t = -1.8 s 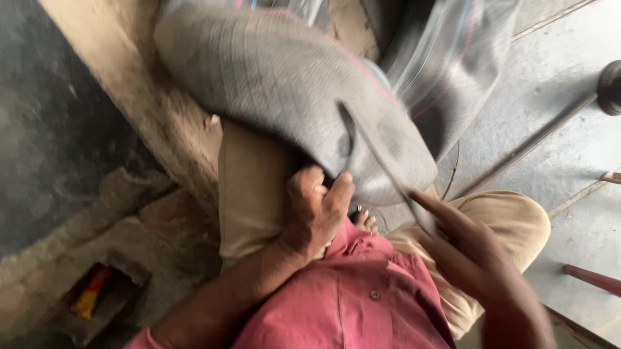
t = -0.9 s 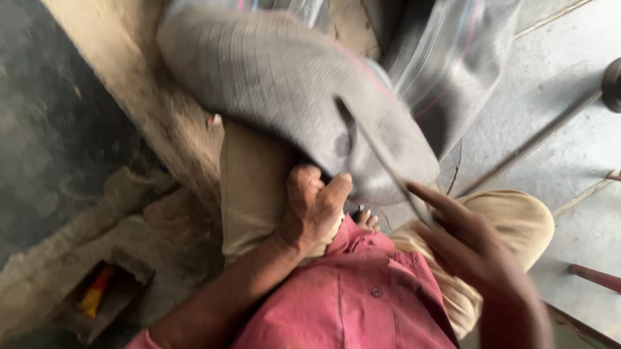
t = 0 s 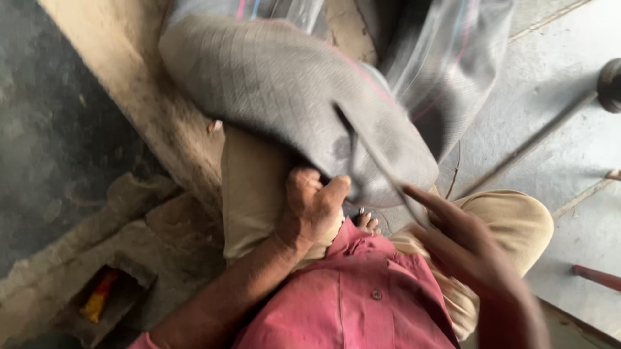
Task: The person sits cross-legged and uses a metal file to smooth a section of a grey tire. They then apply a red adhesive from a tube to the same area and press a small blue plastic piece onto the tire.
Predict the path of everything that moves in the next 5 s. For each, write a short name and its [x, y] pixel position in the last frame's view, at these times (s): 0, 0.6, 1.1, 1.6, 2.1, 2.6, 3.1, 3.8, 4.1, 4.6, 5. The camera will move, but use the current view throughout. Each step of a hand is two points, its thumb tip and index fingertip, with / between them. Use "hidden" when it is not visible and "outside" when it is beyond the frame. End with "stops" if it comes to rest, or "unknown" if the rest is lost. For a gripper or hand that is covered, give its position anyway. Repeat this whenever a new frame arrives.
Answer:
flat metal file: [383, 165] [395, 192] [386, 186] [363, 163] [348, 147] [339, 131] [344, 132] [390, 194] [365, 150] [373, 167] [352, 140]
grey rubber tire inner tube: [307, 100] [308, 97] [309, 97] [303, 101] [298, 108] [298, 104] [305, 101] [306, 98] [300, 105] stops
left hand: [340, 183]/[336, 193] [346, 184]/[342, 194] [343, 181]/[352, 177] [338, 185]/[346, 178] [342, 178]/[335, 201] [342, 177]/[334, 199] [341, 190]/[344, 183] [339, 185]/[342, 184] [337, 181]/[337, 183] [341, 182]/[334, 191] [339, 181]/[325, 192]
right hand: [416, 232]/[407, 188] [422, 252]/[412, 203] [413, 253]/[406, 205] [397, 235]/[392, 190] [380, 220]/[378, 177] [382, 216]/[379, 173] [386, 215]/[383, 172] [401, 239]/[393, 189] [398, 219]/[392, 176] [406, 233]/[400, 186] [386, 209]/[381, 166]

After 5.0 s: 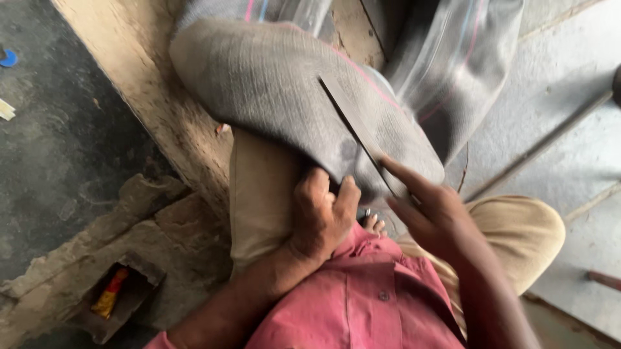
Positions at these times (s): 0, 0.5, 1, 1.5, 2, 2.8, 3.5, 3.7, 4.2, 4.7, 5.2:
flat metal file: [363, 137] [375, 161] [397, 182] [402, 193] [397, 200] [400, 183] [367, 149] [399, 181] [405, 191] [398, 196] [392, 188]
grey rubber tire inner tube: [312, 105] [307, 105] [306, 104] [308, 95] [312, 96] [311, 103] [318, 97] [320, 97] [322, 97] [324, 92] [324, 91]
left hand: [348, 178]/[334, 188] [343, 176]/[339, 174] [346, 178]/[333, 192] [354, 180]/[346, 193] [358, 182]/[347, 196] [347, 184]/[346, 186] [359, 175]/[340, 195] [359, 173]/[343, 197] [357, 188]/[349, 198] [360, 186]/[356, 188] [360, 180]/[356, 189]
right hand: [394, 207]/[391, 164] [413, 234]/[409, 191] [411, 235]/[403, 188] [417, 253]/[410, 202] [414, 250]/[404, 202] [425, 246]/[417, 202] [401, 226]/[400, 184] [423, 248]/[416, 205] [423, 250]/[416, 207] [412, 252]/[410, 205] [416, 256]/[410, 207]

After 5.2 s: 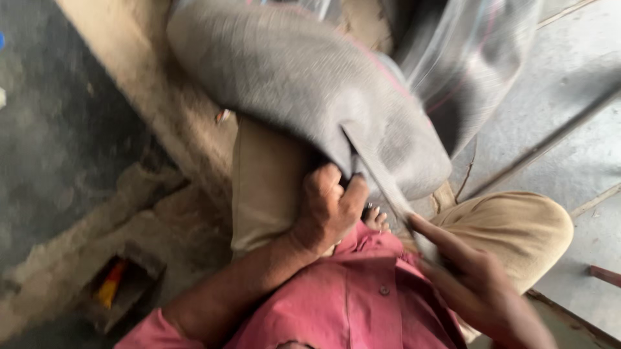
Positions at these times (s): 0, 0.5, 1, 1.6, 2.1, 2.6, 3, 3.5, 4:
flat metal file: [388, 189] [377, 178] [363, 159] [365, 157] [386, 186] [398, 208] [386, 190] [382, 198] [373, 167]
grey rubber tire inner tube: [315, 93] [314, 100] [315, 101] [331, 103] [335, 100] [323, 106] [318, 110] [323, 94] [323, 95]
left hand: [354, 182]/[351, 191] [349, 186]/[348, 197] [353, 198]/[348, 204] [359, 192]/[349, 213] [359, 195]/[349, 219] [361, 194]/[357, 206] [356, 203]/[351, 211] [352, 195]/[352, 201] [360, 186]/[350, 194]
right hand: [414, 257]/[407, 207] [406, 246]/[400, 200] [403, 235]/[398, 191] [402, 225]/[398, 179] [423, 248]/[415, 208] [418, 254]/[412, 207] [409, 240]/[402, 194] [395, 237]/[395, 192] [405, 220]/[404, 180]

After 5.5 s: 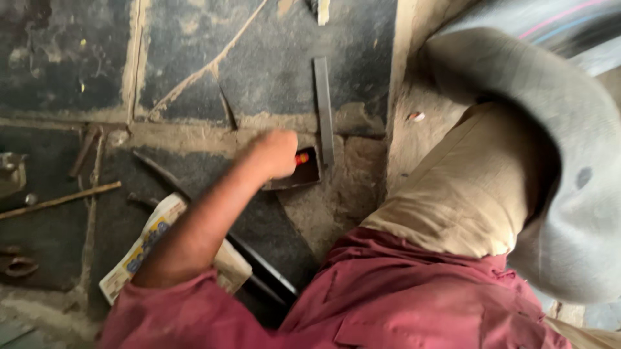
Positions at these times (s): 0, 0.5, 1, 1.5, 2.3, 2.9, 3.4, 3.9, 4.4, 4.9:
red and yellow adhesive tube: [301, 159] [293, 187] [545, 221] outside [614, 236] outside outside outside outside outside
small black cap: hidden hidden [477, 195] [616, 290] [534, 250] [579, 245] [598, 224] [591, 223] [578, 219] [572, 211]
left hand: [287, 157]/[283, 154] [280, 189]/[282, 187] [518, 235]/[539, 201] [569, 203]/[574, 178] [540, 208]/[547, 179] [552, 235]/[573, 215] [584, 235]/[607, 217] [589, 224]/[586, 215] [574, 234]/[575, 203] [572, 217]/[561, 207]
right hand: [595, 294]/[608, 275] outside [582, 259]/[549, 230] outside outside/[612, 229] outside outside outside outside outside

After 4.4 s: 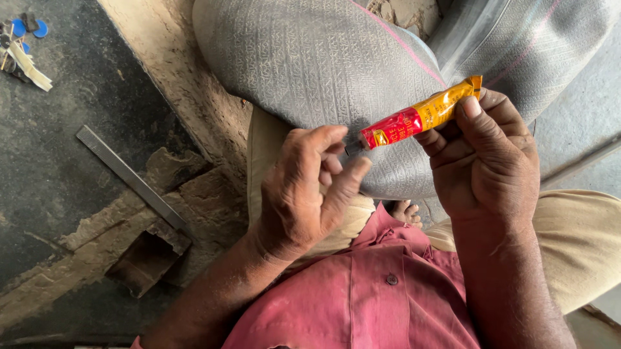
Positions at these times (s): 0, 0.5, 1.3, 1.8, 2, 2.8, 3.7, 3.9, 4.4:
red and yellow adhesive tube: [420, 116] [437, 114] [428, 119] [418, 114] [421, 119] [413, 131] [423, 126] [422, 128] [416, 128]
small black cap: [353, 148] [340, 145] [323, 147] [329, 146] [328, 148] [332, 148] [344, 145] [343, 145] [345, 150]
left hand: [359, 165]/[339, 134] [342, 153]/[330, 147] [328, 154]/[315, 146] [333, 155]/[319, 144] [331, 155]/[319, 145] [336, 155]/[324, 147] [336, 148]/[332, 153] [334, 147]/[330, 152] [334, 152]/[341, 161]
right hand: [478, 102]/[470, 94] [486, 104]/[481, 104] [473, 119]/[485, 118] [466, 110]/[477, 107] [465, 108]/[476, 107] [445, 124]/[464, 118] [485, 132]/[482, 128] [484, 125]/[481, 123] [472, 116]/[468, 113]

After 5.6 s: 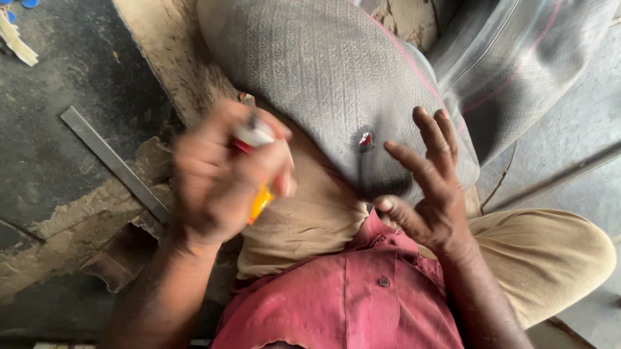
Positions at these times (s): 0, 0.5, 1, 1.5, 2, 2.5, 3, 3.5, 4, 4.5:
red and yellow adhesive tube: [254, 170] [296, 179] [294, 175] [298, 173] [299, 175] [300, 177] [299, 173] [302, 169] [299, 167] [338, 188]
small black cap: [253, 122] [315, 160] [312, 156] [315, 155] [316, 158] [317, 160] [315, 155] [319, 151] [316, 147] [320, 171]
left hand: [281, 148]/[284, 135] [330, 175]/[325, 127] [327, 171]/[321, 127] [330, 171]/[326, 129] [329, 172]/[327, 130] [333, 172]/[327, 126] [329, 167]/[324, 127] [334, 166]/[328, 125] [329, 160]/[323, 121] [333, 195]/[340, 155]
right hand: [367, 204]/[384, 141] [350, 211]/[357, 144] [349, 210]/[356, 141] [350, 208]/[357, 141] [348, 206]/[359, 138] [353, 209]/[352, 148] [353, 209]/[357, 143] [349, 207]/[354, 143] [363, 226]/[353, 180] [404, 224]/[363, 190]

